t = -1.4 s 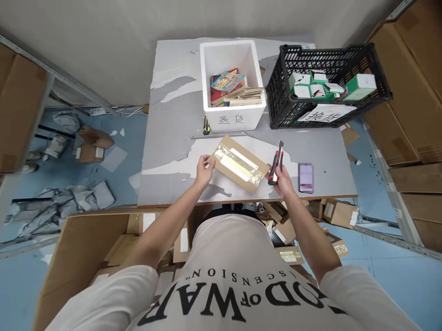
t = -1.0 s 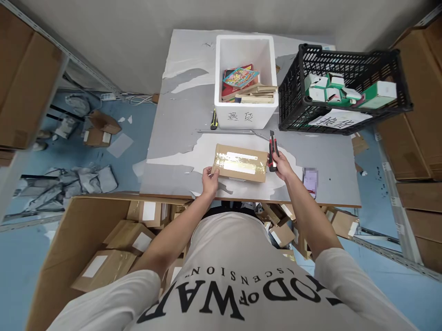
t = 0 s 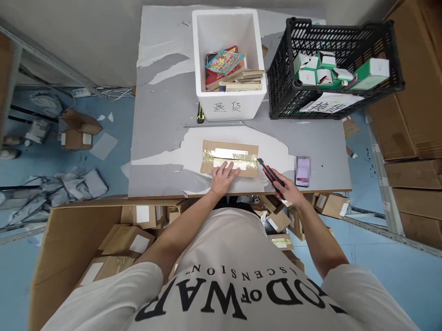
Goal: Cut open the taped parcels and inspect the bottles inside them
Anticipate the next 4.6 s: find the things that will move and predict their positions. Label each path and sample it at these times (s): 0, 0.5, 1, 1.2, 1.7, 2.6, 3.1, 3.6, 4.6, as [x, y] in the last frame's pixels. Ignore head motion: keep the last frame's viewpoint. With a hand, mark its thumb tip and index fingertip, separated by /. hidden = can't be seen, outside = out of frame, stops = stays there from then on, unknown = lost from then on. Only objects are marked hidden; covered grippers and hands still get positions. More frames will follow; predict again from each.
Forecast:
red and black utility knife: [271, 177] [275, 190] [271, 169] [268, 170] [262, 182] stops
crumpled white packing paper: hidden hidden hidden hidden hidden [224, 158] [224, 158] [224, 158] [236, 166]
left hand: [230, 177]/[239, 170] [230, 178]/[239, 170] [229, 178]/[239, 170] [230, 178]/[240, 170] [231, 178]/[240, 170] [206, 178]/[210, 148] [207, 172]/[211, 148] unknown
right hand: [273, 183]/[272, 170] [277, 195]/[272, 181] [269, 177]/[275, 168] [265, 177]/[272, 168] [242, 155]/[237, 150] [234, 172]/[234, 158] [240, 188]/[235, 182] [245, 165]/[235, 167] [253, 172]/[258, 166]

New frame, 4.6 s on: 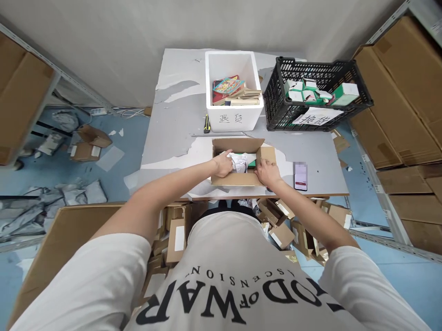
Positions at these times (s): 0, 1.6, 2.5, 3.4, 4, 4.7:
brown cardboard parcel: [239, 165] [238, 159] [238, 159] [238, 159] [239, 158] [236, 154]
crumpled white packing paper: [240, 162] [237, 161] [228, 153] [185, 167] stops
green and white product box: [251, 165] [251, 165] [251, 165] [251, 165] [241, 155] [231, 148]
left hand: [228, 174]/[229, 176] [230, 168]/[217, 154] [223, 152]/[223, 150] [183, 170]/[179, 169] [227, 185]/[231, 174] [219, 168]/[219, 161]
right hand: [255, 171]/[259, 167] [244, 161]/[244, 152] [242, 150]/[240, 152] [196, 172]/[190, 170] [227, 161]/[220, 153] [225, 153]/[220, 147]

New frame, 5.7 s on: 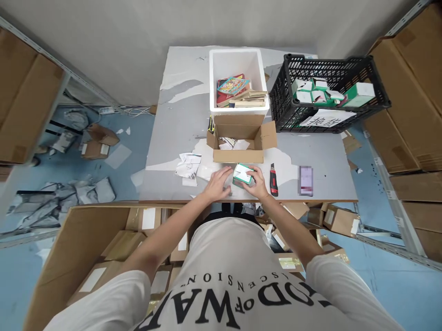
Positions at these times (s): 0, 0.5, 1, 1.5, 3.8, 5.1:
pink bottle: hidden hidden hidden [240, 180] [257, 156] [253, 175]
left hand: [230, 187]/[234, 171] [237, 180]/[239, 181] [242, 188]/[244, 178] [241, 193]/[234, 182] unknown
right hand: [243, 182]/[245, 176] [249, 183]/[248, 176] [250, 178]/[243, 175] [248, 184]/[248, 185] [269, 150]/[272, 136] [264, 152]/[267, 144]

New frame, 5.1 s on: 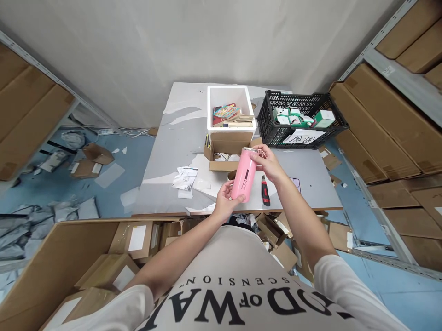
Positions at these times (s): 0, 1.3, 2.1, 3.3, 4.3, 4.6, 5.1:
green and white product box: [232, 177] hidden hidden [238, 184] [234, 182] stops
pink bottle: [244, 176] [242, 166] [242, 163] [247, 170] [234, 180] stops
left hand: [244, 196]/[235, 182] [242, 193]/[227, 178] [242, 191]/[231, 181] [243, 194]/[228, 171] [240, 190]/[232, 174] [239, 190]/[232, 174] [240, 194]/[227, 170]
right hand: [252, 155]/[254, 150] [251, 142]/[255, 145] [257, 153]/[257, 138] [259, 174]/[264, 160] [236, 184]/[235, 180] [235, 186]/[233, 179] [238, 190]/[238, 175]

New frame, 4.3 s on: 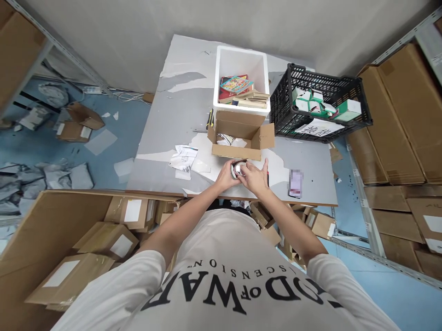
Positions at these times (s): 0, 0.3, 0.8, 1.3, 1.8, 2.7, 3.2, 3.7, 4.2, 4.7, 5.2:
green and white product box: [238, 171] [237, 170] [239, 170] [241, 169] [241, 168] [250, 171] [359, 45] [298, 91] [301, 92] [302, 87] [302, 87]
left hand: [243, 180]/[236, 162] [242, 180]/[236, 162] [242, 185]/[231, 157] [240, 178]/[239, 175] [239, 173]/[237, 167] [221, 164]/[222, 155] [225, 162]/[225, 154] [224, 161]/[225, 154] [225, 163]/[225, 154] [211, 164]/[203, 151] [213, 159]/[214, 155]
right hand: [240, 174]/[239, 169] [239, 175]/[237, 167] [242, 180]/[243, 164] [245, 183]/[243, 169] [244, 172]/[241, 166] [251, 180]/[250, 174] [368, 52]/[384, 44] [296, 77]/[301, 80] [294, 88]/[300, 93] [297, 119]/[300, 111] [253, 164]/[249, 160]

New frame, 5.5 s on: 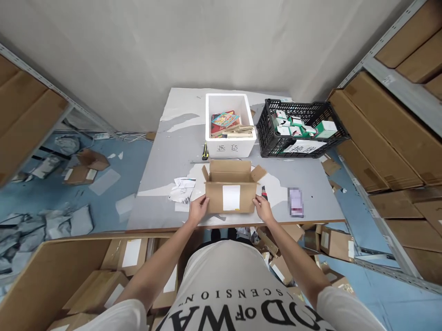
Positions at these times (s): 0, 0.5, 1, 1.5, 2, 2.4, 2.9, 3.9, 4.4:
brown cardboard parcel: [231, 190] [231, 189] [230, 189] [229, 192] [228, 181] stops
red and black utility knife: [264, 195] [264, 195] [264, 195] [264, 195] [264, 195] [264, 195] [266, 173] [235, 175] [262, 177]
white paper padding: hidden hidden hidden [248, 206] [249, 190] [249, 185] stops
left hand: [208, 198]/[210, 196] [208, 194]/[210, 193] [213, 209]/[210, 204] [218, 200]/[205, 192] [220, 187]/[212, 188] [220, 185]/[209, 184] stops
right hand: [254, 199]/[250, 199] [253, 194]/[250, 196] [250, 207]/[248, 203] [250, 193]/[250, 195] [249, 178]/[250, 185] [262, 185]/[264, 189] [266, 176]/[265, 168] [242, 177]/[233, 178] [276, 178]/[261, 176]

